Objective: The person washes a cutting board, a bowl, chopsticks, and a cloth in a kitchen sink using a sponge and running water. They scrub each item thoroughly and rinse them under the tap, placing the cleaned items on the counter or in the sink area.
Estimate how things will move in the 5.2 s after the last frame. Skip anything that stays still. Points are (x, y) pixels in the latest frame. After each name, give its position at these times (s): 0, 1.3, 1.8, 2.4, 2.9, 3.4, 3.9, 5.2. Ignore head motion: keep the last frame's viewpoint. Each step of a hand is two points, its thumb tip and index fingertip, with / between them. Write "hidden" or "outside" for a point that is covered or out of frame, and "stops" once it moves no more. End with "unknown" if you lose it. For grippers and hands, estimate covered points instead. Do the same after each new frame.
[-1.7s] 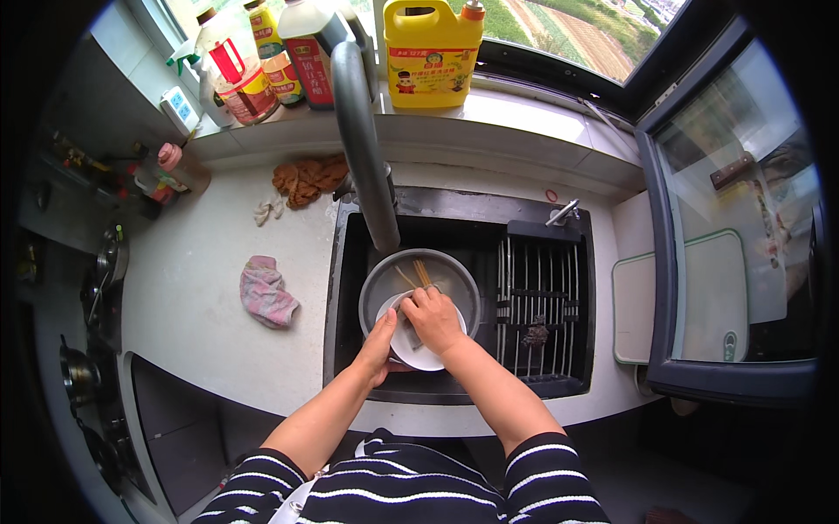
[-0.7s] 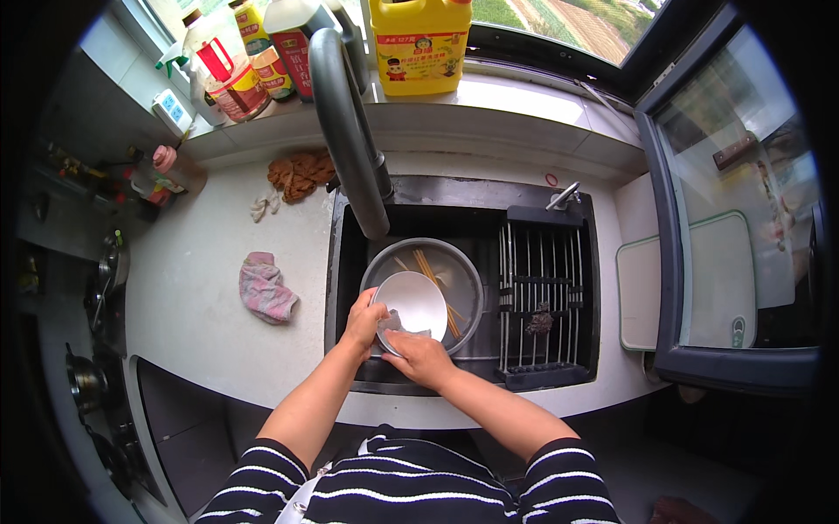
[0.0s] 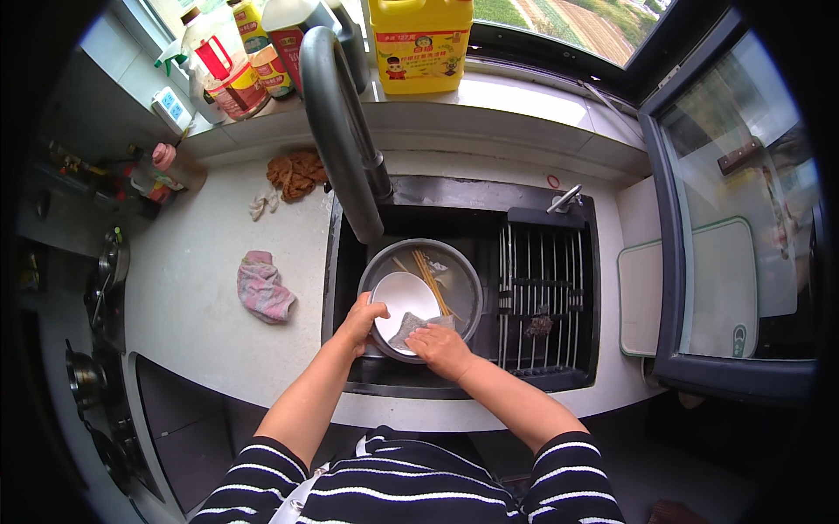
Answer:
white bowl: (404, 309) (416, 292) (431, 277) (431, 287) (431, 284) (434, 278) (431, 285) (438, 283)
gray scouring cloth: (416, 330) (433, 312) (436, 295) (454, 299) (457, 295) (458, 282) (455, 283) (414, 309)
left hand: (384, 314)/(385, 300) (407, 292)/(396, 285) (433, 271)/(409, 278) (404, 291)/(414, 273) (408, 279)/(417, 275) (411, 276)/(415, 269) (409, 276)/(413, 272) (408, 291)/(412, 277)
right hand: (413, 349)/(407, 339) (432, 334)/(424, 321) (437, 311)/(442, 306) (449, 321)/(441, 307) (453, 314)/(445, 306) (453, 308)/(444, 299) (450, 312)/(442, 302) (411, 323)/(410, 310)

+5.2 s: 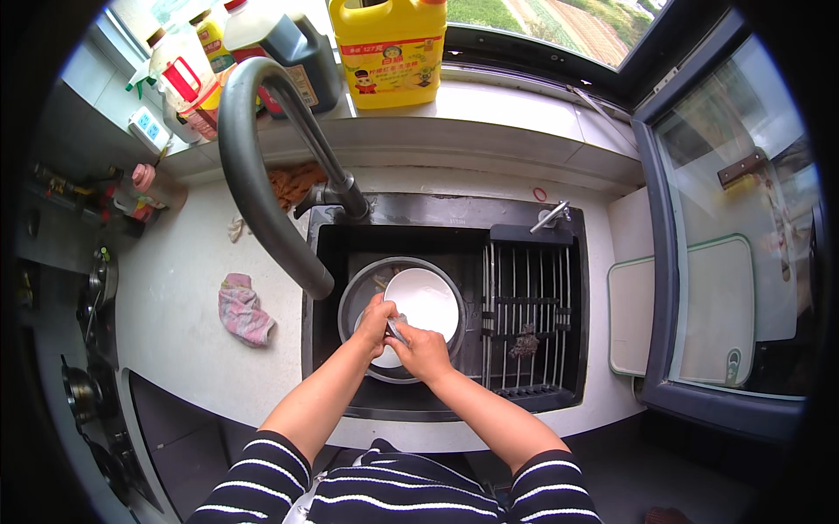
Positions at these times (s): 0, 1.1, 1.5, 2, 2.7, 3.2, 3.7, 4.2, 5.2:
white bowl: (422, 304) (401, 308) (392, 310) (401, 302) (395, 312) (401, 312) (383, 313) (399, 313) (400, 322)
gray scouring cloth: (397, 330) (402, 295) (397, 293) (434, 311) (414, 289) (450, 304) (398, 300) (411, 301) (380, 351)
gray gooseneck faucet: (246, 170) (246, 170) (246, 170) (246, 170) (246, 170) (334, 152) (371, 142) (355, 143) (303, 163)
left hand: (392, 311)/(396, 296) (378, 292)/(384, 311) (367, 294)/(372, 313) (357, 282)/(381, 283) (387, 314)/(395, 309) (335, 211)/(342, 207) (335, 260)/(332, 255) (341, 251)/(336, 232) (377, 330)/(379, 318)
right hand: (394, 345)/(393, 331) (390, 321)/(388, 300) (390, 311)/(392, 285) (421, 323)/(440, 298) (423, 289)/(421, 275) (426, 295)/(422, 290) (381, 306)/(388, 309) (393, 307)/(407, 306) (375, 362)/(374, 347)

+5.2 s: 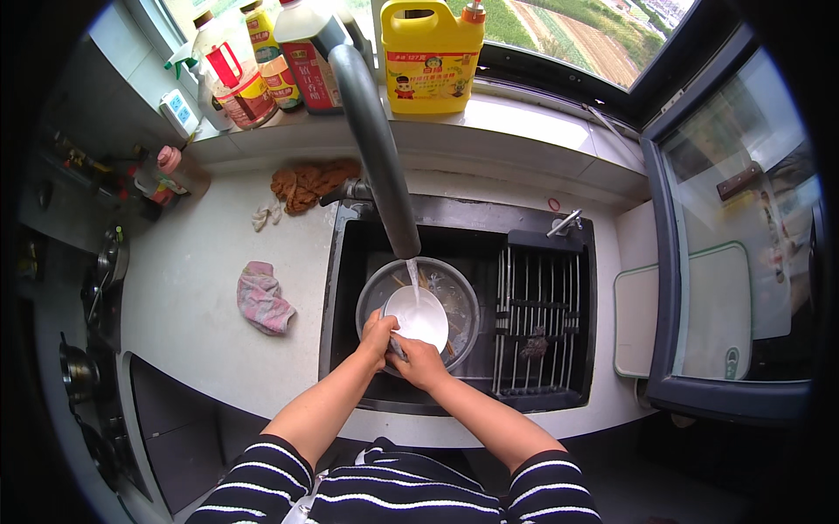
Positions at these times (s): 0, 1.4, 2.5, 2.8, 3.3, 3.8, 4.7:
white bowl: (417, 318) (424, 331) (415, 298) (403, 299) (412, 325) (426, 299) (412, 310)
gray scouring cloth: (396, 346) (461, 330) (453, 303) (416, 291) (430, 286) (472, 298) (413, 331)
left hand: (394, 325)/(396, 315) (409, 283)/(439, 296) (379, 281)/(398, 278) (400, 289)/(409, 287) (408, 319)/(417, 316) (386, 276)/(402, 275) (390, 307)/(395, 295)
right hand: (391, 357)/(390, 342) (438, 352)/(442, 331) (449, 310)/(450, 295) (414, 299)/(424, 273) (418, 293)/(427, 269) (464, 278)/(442, 277) (419, 354)/(406, 335)

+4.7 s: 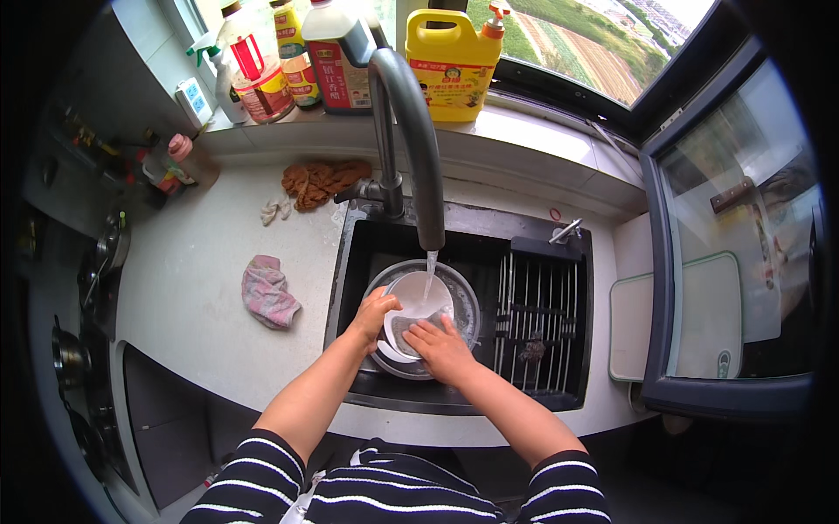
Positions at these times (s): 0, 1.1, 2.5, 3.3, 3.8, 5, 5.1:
white bowl: (418, 309) (418, 316) (418, 307) (425, 311) (416, 310) (423, 329) (420, 331)
gray scouring cloth: (417, 330) (414, 332) (428, 325) (478, 299) (454, 321) (393, 343) (412, 330)
left hand: (397, 305)/(401, 295) (399, 319)/(397, 295) (393, 308)/(398, 295) (390, 280)/(407, 299) (374, 280)/(395, 295) (394, 308)/(403, 312) (395, 310)/(406, 317)
right hand: (422, 354)/(410, 334) (419, 374)/(405, 338) (442, 348)/(429, 334) (478, 303)/(469, 297) (457, 292)/(436, 294) (399, 353)/(386, 342) (418, 347)/(411, 330)

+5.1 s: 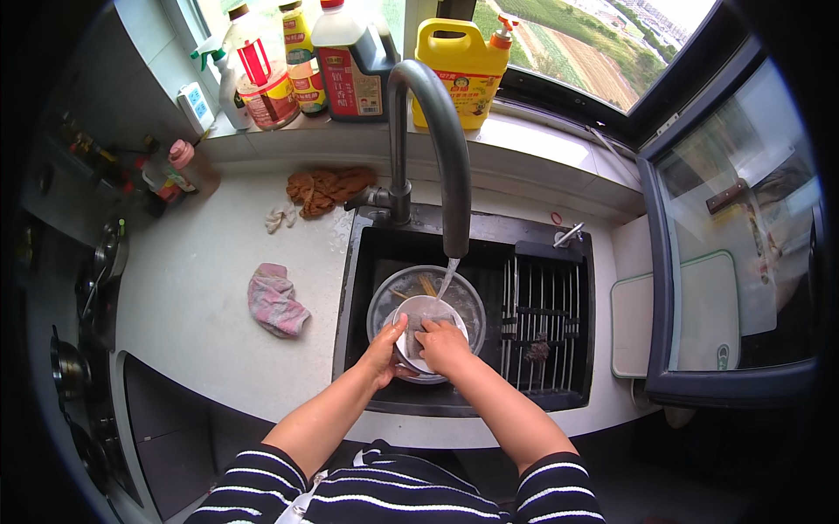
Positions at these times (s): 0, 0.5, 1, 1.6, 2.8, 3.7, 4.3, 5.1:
white bowl: (429, 335) (430, 338) (410, 315) (396, 348) (306, 285) (288, 280) stops
white bowl: (422, 355) (422, 355) (422, 355) (422, 355) (422, 355) (426, 318) stops
gray scouring cloth: (419, 334) (439, 304) (453, 338) (461, 338) (420, 330) (404, 341) (419, 343) (410, 346)
left hand: (404, 315)/(413, 321) (420, 322)/(417, 318) (406, 341)/(396, 287) (375, 350)/(368, 327) (299, 316)/(298, 305) (409, 319)/(400, 307) (398, 315)/(402, 304) (399, 320)/(399, 301)
right hand: (426, 351)/(418, 334) (449, 314)/(446, 296) (461, 324)/(457, 314) (472, 326)/(461, 329) (418, 357)/(412, 352) (398, 359)/(395, 336) (401, 366)/(402, 350) (406, 363)/(409, 351)

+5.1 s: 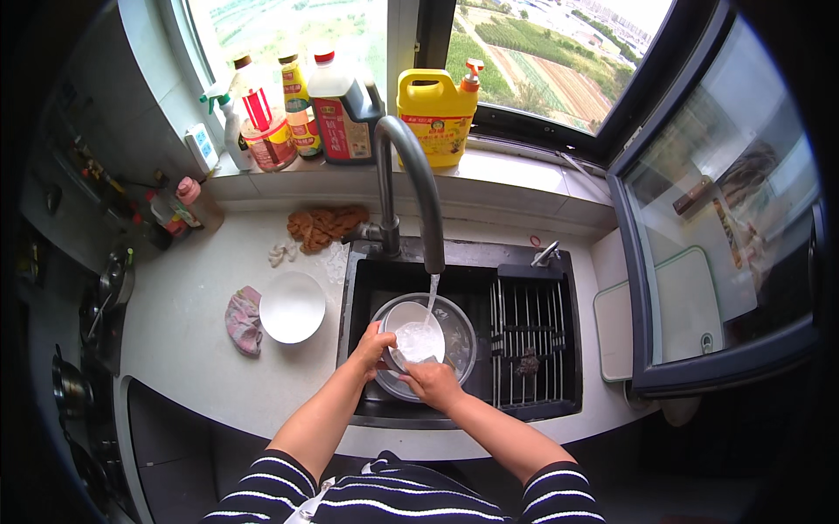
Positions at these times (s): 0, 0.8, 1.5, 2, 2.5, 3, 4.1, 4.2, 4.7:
white bowl: (414, 335) (416, 346) (427, 343) (422, 343) (404, 332) (427, 329) (428, 333) stops
gray scouring cloth: (405, 365) (425, 354) (474, 331) (447, 310) (422, 330) (455, 313) (439, 355) (433, 359) (423, 344)
left hand: (394, 342)/(393, 326) (393, 337)/(401, 330) (396, 303)/(413, 323) (397, 314)/(406, 340) (407, 320)/(415, 320) (430, 336)/(432, 332) (390, 319)/(402, 320) (407, 333)/(398, 330) (419, 319)/(422, 327)
right hand: (403, 381)/(405, 370) (427, 379)/(416, 367) (478, 333)/(470, 327) (453, 308)/(444, 299) (413, 346)/(426, 324) (457, 319)/(447, 331) (452, 314)/(436, 316) (442, 315)/(440, 318) (410, 357)/(426, 353)

